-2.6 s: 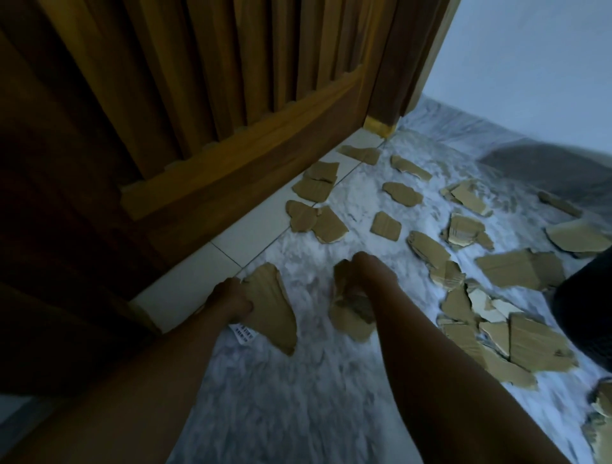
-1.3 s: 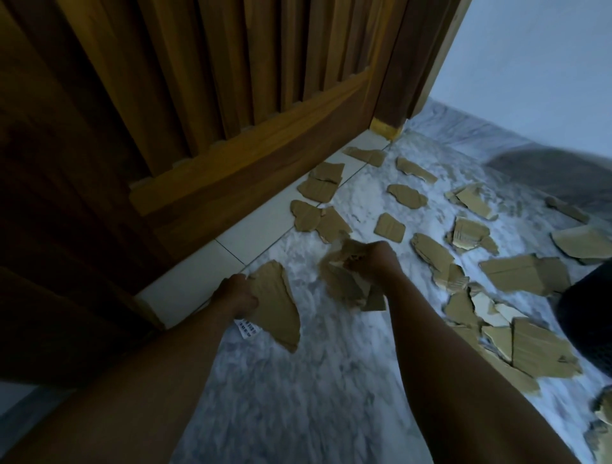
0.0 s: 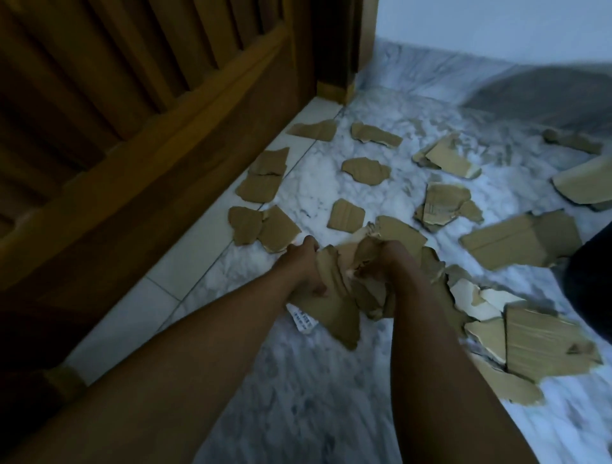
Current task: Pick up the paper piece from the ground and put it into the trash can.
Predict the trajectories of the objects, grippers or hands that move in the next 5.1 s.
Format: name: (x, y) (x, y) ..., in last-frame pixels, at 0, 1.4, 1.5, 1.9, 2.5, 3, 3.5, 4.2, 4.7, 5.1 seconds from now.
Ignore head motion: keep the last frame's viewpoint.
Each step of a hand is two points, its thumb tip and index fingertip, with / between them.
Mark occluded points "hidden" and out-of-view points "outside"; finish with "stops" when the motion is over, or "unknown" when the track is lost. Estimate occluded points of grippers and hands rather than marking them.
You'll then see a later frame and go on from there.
bunch of cardboard scraps with white label: (327, 297) (280, 284) (287, 288) (274, 290) (275, 205) (279, 247) (269, 227) (295, 189) (357, 140) outside
bunch of brown cardboard scraps: (368, 273) (364, 285) (363, 279) (328, 288) (293, 298) (342, 246) (329, 242) (322, 249) (386, 212) outside
left hand: (330, 294)/(313, 250) (276, 261)/(282, 242) (275, 261)/(285, 242) (260, 265)/(274, 241) (271, 197)/(261, 170) (277, 235)/(275, 210) (272, 208)/(278, 174) (295, 184)/(289, 161) (349, 126)/(345, 105) outside
right hand: (360, 269)/(366, 258) (348, 266)/(368, 256) (340, 268)/(360, 265) (310, 282)/(323, 272) (281, 273)/(309, 265) (327, 231)/(344, 220) (319, 220)/(330, 212) (319, 217)/(326, 210) (386, 173)/(392, 173) outside

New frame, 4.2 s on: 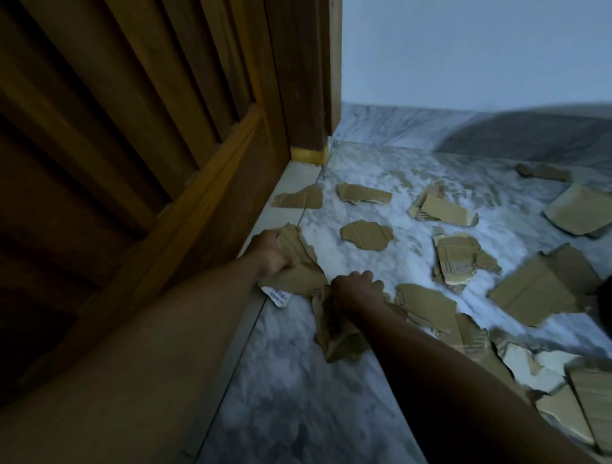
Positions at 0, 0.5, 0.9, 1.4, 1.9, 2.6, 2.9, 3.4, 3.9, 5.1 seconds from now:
bunch of cardboard scraps with white label: (294, 265) (366, 218) outside outside hidden hidden hidden hidden hidden hidden
bunch of brown cardboard scraps: (339, 327) (416, 290) outside outside hidden hidden hidden hidden hidden hidden
bunch of pale and brown cardboard scraps: (537, 378) (537, 378) (537, 378) (537, 378) (537, 378) (537, 378) (539, 379) (562, 406) (536, 434) (525, 415)
bunch of long brown cardboard scraps: (590, 407) (590, 407) (590, 407) (590, 407) (590, 407) (590, 407) (590, 407) outside outside outside
left hand: (300, 267)/(285, 239) (364, 212)/(351, 188) outside outside outside/(575, 326) (541, 328)/(520, 322) (518, 356)/(500, 358) (551, 396)/(533, 410) outside/(527, 415) (521, 431)/(522, 391)
right hand: (337, 302)/(340, 289) (422, 261)/(424, 257) outside outside outside outside (574, 413)/(599, 395) (583, 432)/outside outside/(596, 442) outside/(593, 446)

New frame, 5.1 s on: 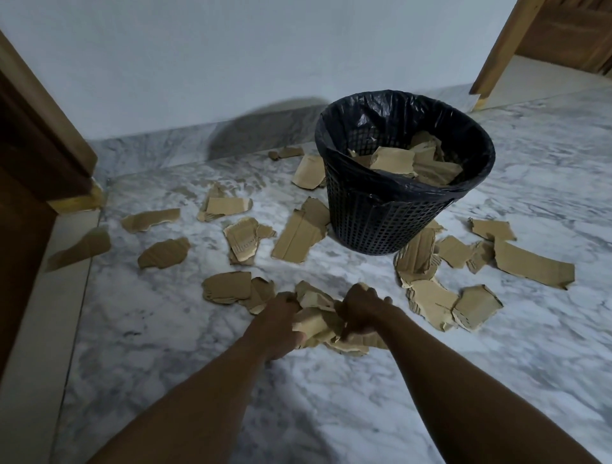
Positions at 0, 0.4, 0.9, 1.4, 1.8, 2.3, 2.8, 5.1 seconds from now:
bunch of pale and brown cardboard scraps: (312, 320) (307, 321) (310, 322) (312, 317) (298, 298) (260, 295) (261, 307) (449, 347)
bunch of long brown cardboard scraps: (356, 330) (374, 324) (368, 327) (364, 329) (363, 328) (343, 346) (313, 329) (532, 291)
left hand: (304, 333)/(302, 306) (304, 333)/(296, 308) (303, 333)/(294, 312) (326, 329)/(319, 304) (308, 304)/(303, 300) (262, 293)/(235, 280) (270, 309)/(253, 296) (452, 349)/(447, 317)
right hand: (341, 335)/(345, 314) (361, 329)/(353, 320) (360, 308)/(368, 317) (348, 311)/(352, 314) (344, 316)/(354, 312) (330, 314)/(339, 318) (297, 325)/(306, 320) (521, 293)/(523, 287)

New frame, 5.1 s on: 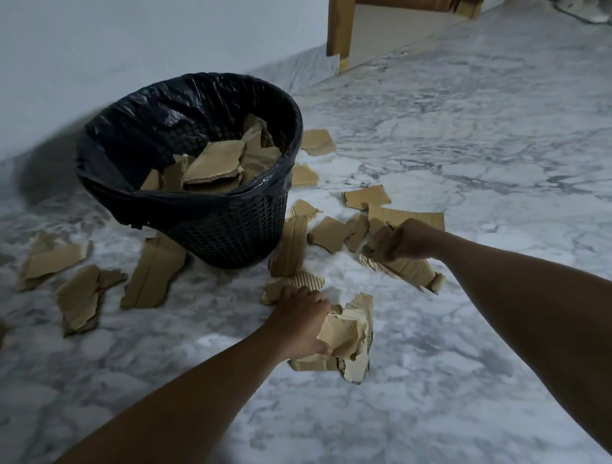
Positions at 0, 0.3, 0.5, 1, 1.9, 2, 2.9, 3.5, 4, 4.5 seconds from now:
bunch of pale and brown cardboard scraps: (342, 340) (343, 338) (345, 340) (314, 318) (314, 305) (316, 298) (313, 296) (327, 241) (336, 245) (344, 254)
bunch of long brown cardboard scraps: (400, 258) (401, 269) (396, 262) (397, 266) (343, 243) (345, 245) (378, 274) (387, 226) (378, 219) (381, 233)
left hand: (332, 350)/(325, 314) (333, 346)/(322, 311) (337, 348)/(338, 303) (315, 327)/(306, 284) (311, 306)/(300, 268) (314, 303)/(306, 261) (313, 298)/(299, 260) (335, 245)/(315, 221) (338, 240)/(312, 223) (345, 255)/(326, 238)
right hand: (392, 262)/(395, 255) (386, 273)/(391, 259) (381, 271)/(386, 260) (384, 281)/(392, 251) (324, 245)/(334, 235) (329, 246)/(335, 234) (354, 279)/(362, 266) (380, 225)/(384, 219) (362, 233)/(367, 197) (372, 234)/(378, 212)

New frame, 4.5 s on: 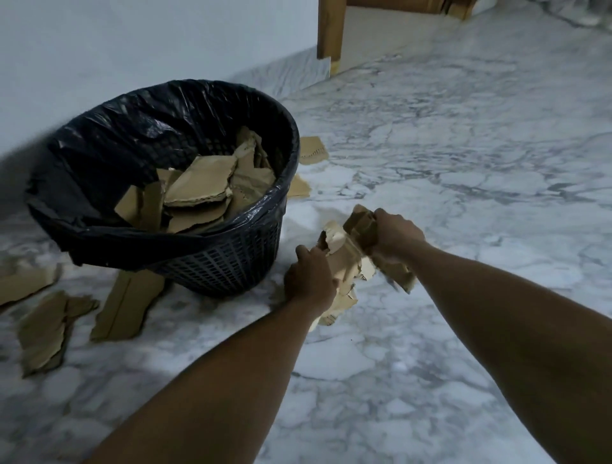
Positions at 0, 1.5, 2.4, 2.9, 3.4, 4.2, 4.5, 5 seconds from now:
bunch of pale and brown cardboard scraps: (339, 270) (386, 85) (386, 85) (386, 85) (386, 85) hidden hidden hidden
bunch of long brown cardboard scraps: (378, 247) (447, 99) (447, 99) (447, 99) (447, 99) hidden hidden hidden
black mesh trash can with liner: (174, 189) (226, 199) (383, 117) (406, 146) stops
bunch of small torn cardboard scraps: (46, 331) (46, 331) (46, 331) (46, 331) (46, 331) (40, 333) outside outside
stack of flat rectangular cardboard scraps: (126, 305) (126, 305) (126, 305) (126, 305) (126, 305) (128, 287) (52, 261) (16, 335)
left hand: (341, 276)/(319, 257) (51, 177)/(34, 176) (324, 114)/(329, 107) (320, 120)/(304, 83) (82, 198)/(82, 167) (38, 328)/(60, 298) outside outside
right hand: (369, 250)/(376, 227) (253, 171)/(276, 177) (434, 119)/(460, 124) (376, 165)/(385, 174) (125, 174)/(149, 188) (98, 299)/(156, 254) (28, 280)/(69, 232) outside/(29, 301)

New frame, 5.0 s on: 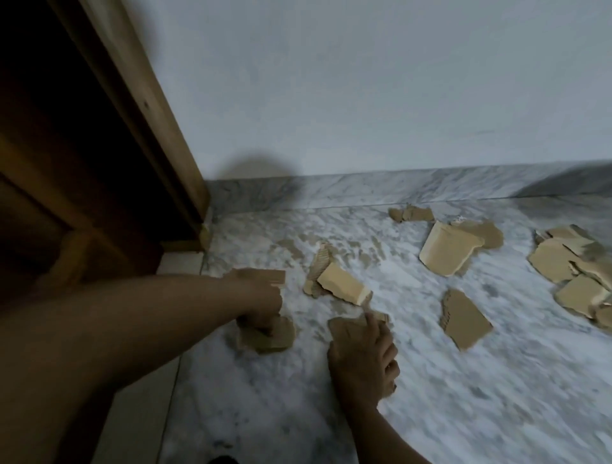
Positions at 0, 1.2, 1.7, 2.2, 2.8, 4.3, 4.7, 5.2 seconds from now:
bunch of small torn cardboard scraps: (268, 332) (199, 315) (253, 283) (256, 288) (359, 278) (487, 244) (454, 231) (448, 227)
stack of flat rectangular cardboard scraps: (356, 340) (324, 305) (340, 326) (340, 327) (445, 335) (496, 244) (479, 238) (480, 242)
left hand: (275, 319)/(259, 313) (201, 322)/(198, 294) (260, 276)/(244, 250) (250, 291)/(241, 277) (354, 282)/(341, 258) (472, 262)/(441, 238) (414, 246)/(416, 236) (430, 235)/(422, 221)
right hand: (331, 342)/(369, 314) (299, 290)/(324, 283) (332, 311)/(353, 298) (327, 306)/(340, 310) (444, 319)/(464, 323) (503, 222)/(513, 230) (481, 220)/(485, 222) (469, 228)/(470, 220)

